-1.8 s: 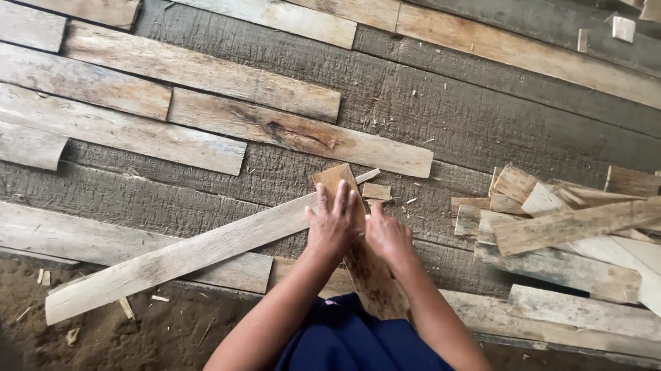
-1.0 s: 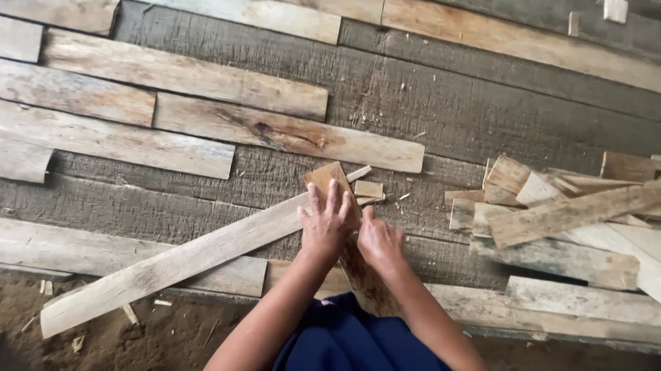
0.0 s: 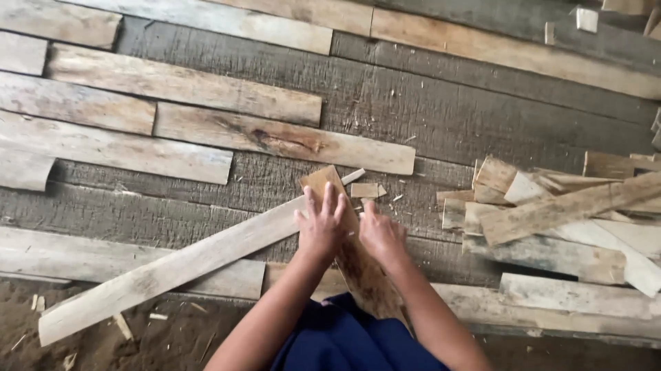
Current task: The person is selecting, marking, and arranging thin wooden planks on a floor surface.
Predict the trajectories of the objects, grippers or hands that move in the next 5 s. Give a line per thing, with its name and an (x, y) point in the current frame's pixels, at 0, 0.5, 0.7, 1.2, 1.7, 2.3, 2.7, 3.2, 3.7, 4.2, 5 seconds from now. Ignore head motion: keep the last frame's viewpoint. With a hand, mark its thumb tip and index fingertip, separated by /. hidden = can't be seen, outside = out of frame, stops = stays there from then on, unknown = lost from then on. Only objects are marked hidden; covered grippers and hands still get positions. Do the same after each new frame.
long pale wood strip: (198, 265) (197, 260) (195, 260) (197, 260) (197, 259) (189, 265) (191, 263) (215, 207) (279, 187) (279, 220) (209, 261)
orange-brown plank with dark stain: (358, 263) (358, 259) (358, 260) (355, 262) (351, 257) (350, 259) (378, 252) (425, 263) (431, 242) (431, 242) (439, 253)
red utility knife: (367, 211) (353, 188) (359, 205) (365, 223) (363, 219) (369, 255) (400, 277) (428, 244) (454, 258) (473, 270) (441, 254)
left hand: (347, 236)/(342, 198) (349, 235)/(343, 201) (347, 236)/(343, 202) (349, 238)/(342, 202) (348, 235)/(343, 201) (327, 230)/(332, 201) (291, 241)/(286, 205) (304, 241)/(326, 205) (243, 184)/(235, 164) (216, 164)/(229, 147) (326, 223)/(329, 222)
right hand: (360, 218)/(365, 214) (345, 197)/(351, 195) (354, 214)/(360, 214) (359, 229)/(364, 227) (361, 229)/(364, 220) (333, 262)/(362, 238) (375, 242)/(394, 220) (398, 220)/(408, 200) (430, 248)/(431, 236) (443, 271)/(439, 252) (414, 260)/(452, 231)

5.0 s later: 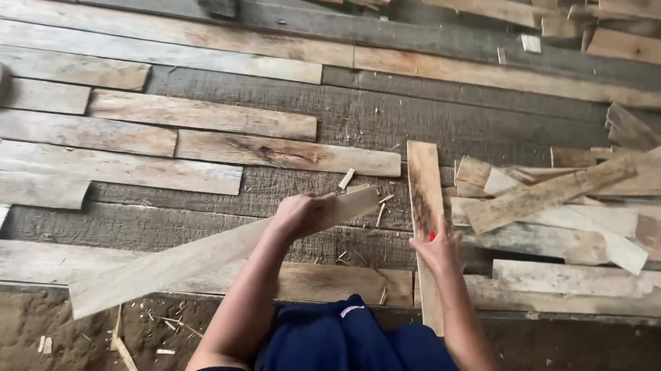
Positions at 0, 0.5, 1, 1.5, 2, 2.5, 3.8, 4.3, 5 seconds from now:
long pale wood strip: (227, 250) (243, 232) (243, 229) (241, 231) stops
orange-brown plank with dark stain: (430, 235) (349, 239) (324, 238) (319, 239) (324, 254) stops
red utility knife: (433, 237) (362, 274) (342, 283) (343, 286) (333, 215) (330, 211) (327, 209) (327, 215) (333, 224)
left hand: (327, 212)/(329, 212) (285, 215)/(291, 199) (318, 232)/(308, 205) (318, 236)/(309, 205) (317, 236)/(314, 205) stops
right hand: (408, 243)/(440, 216) (346, 284)/(357, 240) (313, 281)/(329, 240) (311, 286)/(326, 245) (328, 215)/(332, 216) (319, 207)/(325, 205) (317, 206)/(324, 207) (320, 213)/(325, 214) (326, 222)/(332, 222)

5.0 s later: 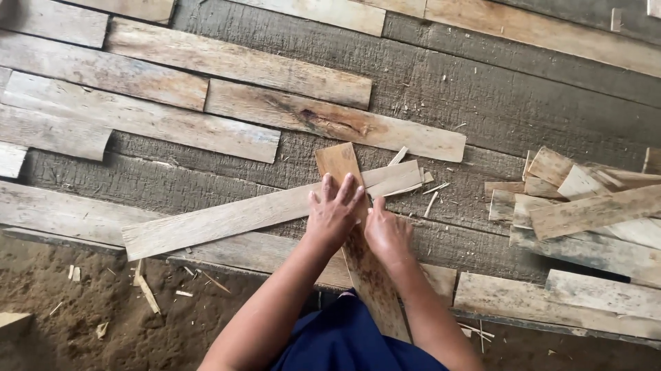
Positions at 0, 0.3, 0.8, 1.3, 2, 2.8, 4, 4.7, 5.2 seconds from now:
long pale wood strip: (271, 209) (274, 207) (276, 206) (273, 207) (270, 210) (269, 208) (249, 217) (210, 230) (250, 228)
orange-brown plank with dark stain: (362, 245) (363, 246) (363, 244) (361, 244) (360, 245) (362, 242) (364, 239) (378, 231) (296, 161)
red utility knife: (377, 214) (375, 213) (375, 214) (375, 217) (384, 235) (370, 195) (433, 227) stops
left hand: (356, 223)/(360, 192) (356, 224)/(360, 193) (355, 223)/(360, 191) (358, 221)/(362, 191) (354, 224)/(359, 190) (351, 222)/(356, 189) (312, 228)/(318, 180) (297, 207)/(297, 146) (337, 216)/(340, 160)
right hand: (371, 212)/(375, 211) (369, 213)/(374, 211) (369, 212)/(375, 210) (372, 211)/(376, 209) (372, 210)/(380, 207) (359, 188)/(366, 191) (348, 269)/(371, 230) (365, 252)/(378, 209) (418, 187)/(410, 173)

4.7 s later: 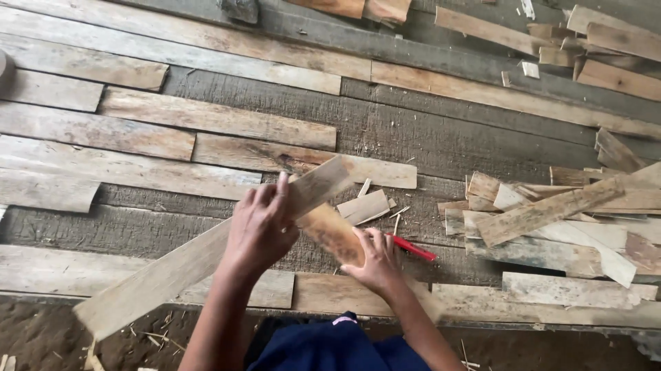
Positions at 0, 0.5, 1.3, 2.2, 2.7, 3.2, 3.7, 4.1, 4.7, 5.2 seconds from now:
long pale wood strip: (212, 253) (245, 252) (287, 218) (378, 114) (430, 107) (430, 98) (423, 98) stops
orange-brown plank with dark stain: (356, 253) (277, 196) stops
short pale wood offcut: (364, 207) (361, 212) (386, 189) outside stops
left hand: (287, 227)/(285, 175) (321, 235)/(319, 187) (347, 193)/(345, 150) (313, 95)/(284, 63) (351, 99)/(338, 91) (334, 109)/(340, 82) (346, 98)/(349, 82) (349, 95)/(352, 80) stops
right hand: (347, 271)/(354, 231) (385, 211)/(376, 200) (402, 207)/(396, 190) (471, 123)/(476, 114) (453, 120)/(458, 123) (449, 105)/(456, 110) (448, 108)/(449, 116) (451, 112)/(451, 121) (450, 107)/(469, 104) (449, 108)/(468, 105)

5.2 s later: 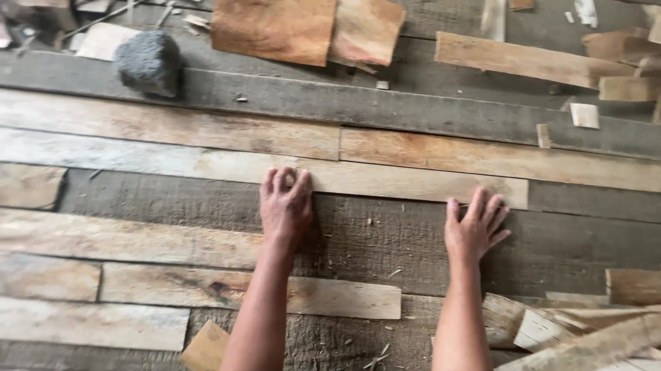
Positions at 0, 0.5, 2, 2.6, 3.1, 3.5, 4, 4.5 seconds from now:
orange-brown plank with dark stain: (207, 347) (207, 347) outside outside outside outside outside outside
red utility knife: hidden hidden outside outside (540, 344) outside (546, 326) (527, 339)
mottled tan wood strip: (594, 345) (594, 345) (594, 345) (594, 345) outside outside outside outside
left hand: (307, 193)/(308, 174) (305, 194)/(307, 173) outside outside outside outside outside outside
right hand: (452, 201)/(482, 191) (451, 201)/(481, 190) outside outside (522, 360)/outside outside outside/(570, 340) outside/(562, 352)

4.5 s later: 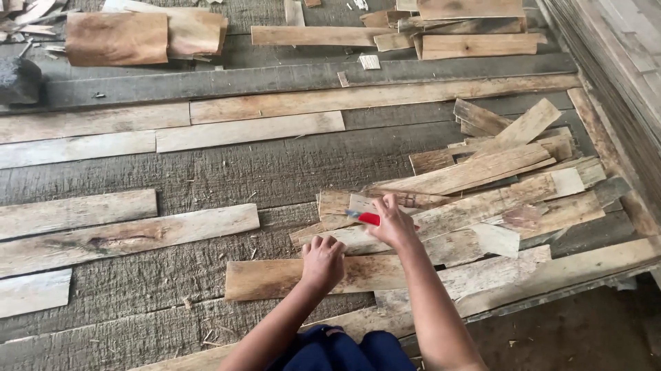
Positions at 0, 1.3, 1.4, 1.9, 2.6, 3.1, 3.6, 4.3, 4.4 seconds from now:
orange-brown plank with dark stain: (328, 276) (329, 285) (329, 285) (329, 285) (329, 285) (329, 260) (343, 232) (354, 218) (354, 218)
red utility knife: (369, 218) (363, 233) (353, 229) (314, 251) (362, 224) (351, 238) (333, 224) (295, 255) (294, 256)
whitish-grey wood strip: (434, 226) (299, 213) (237, 220) (188, 258) (176, 259) (161, 282) (166, 299) (175, 295) (175, 297)
left hand: (340, 259)/(342, 253) (290, 216)/(288, 210) (231, 220)/(224, 217) (175, 261)/(169, 257) (164, 266)/(160, 261) (99, 303)/(114, 296) (134, 312)/(151, 319) (271, 273)/(274, 246) (270, 272)/(274, 245)
right hand: (373, 232)/(374, 207) (348, 237)/(348, 228) (353, 236)/(349, 224) (315, 257)/(299, 248) (356, 238)/(360, 225) (344, 254)/(348, 238) (319, 229)/(332, 220) (289, 264)/(300, 260) (289, 264)/(299, 258)

